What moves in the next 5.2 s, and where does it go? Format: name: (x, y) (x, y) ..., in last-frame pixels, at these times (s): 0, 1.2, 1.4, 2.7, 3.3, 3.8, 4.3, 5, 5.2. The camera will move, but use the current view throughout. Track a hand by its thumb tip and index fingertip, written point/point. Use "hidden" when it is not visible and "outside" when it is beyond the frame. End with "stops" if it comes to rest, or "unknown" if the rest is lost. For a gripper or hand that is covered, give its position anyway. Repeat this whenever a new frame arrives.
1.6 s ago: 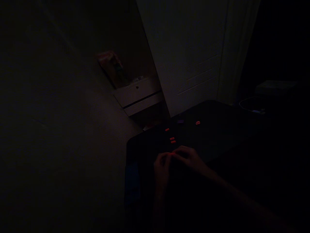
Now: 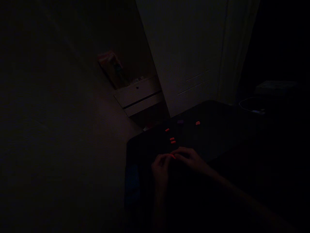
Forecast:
right hand: (174, 155)/(171, 155) (174, 155)/(172, 155) (174, 155)/(173, 155) (174, 154)/(172, 155) (174, 155)/(172, 155) (175, 156)/(170, 154) (177, 159)/(169, 156) (173, 162)/(167, 152) (174, 160)/(168, 153)

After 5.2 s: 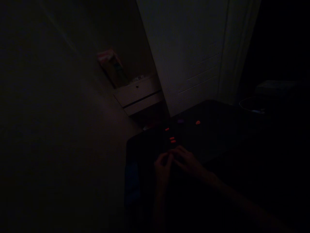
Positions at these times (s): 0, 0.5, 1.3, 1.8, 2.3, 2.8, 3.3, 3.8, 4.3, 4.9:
left hand: (172, 155)/(172, 155) (173, 155)/(173, 156) (172, 156)/(172, 160) (172, 156)/(172, 161) (167, 152)/(171, 161) (171, 154)/(172, 157) (171, 155)/(172, 158) (173, 157)/(173, 161) (172, 155)/(172, 157) (172, 155)/(172, 156)

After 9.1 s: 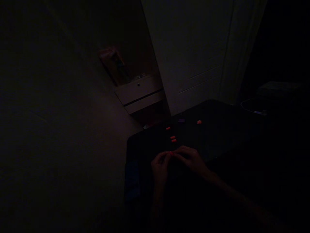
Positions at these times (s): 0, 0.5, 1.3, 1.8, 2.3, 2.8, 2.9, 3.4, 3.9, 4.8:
left hand: (170, 154)/(170, 153) (172, 154)/(171, 154) (172, 154)/(170, 151) (173, 155)/(170, 152) (173, 156)/(171, 155) (173, 157)/(174, 158) (173, 156)/(174, 158) (173, 156)/(174, 158) (173, 156)/(174, 158) (171, 154)/(173, 157)

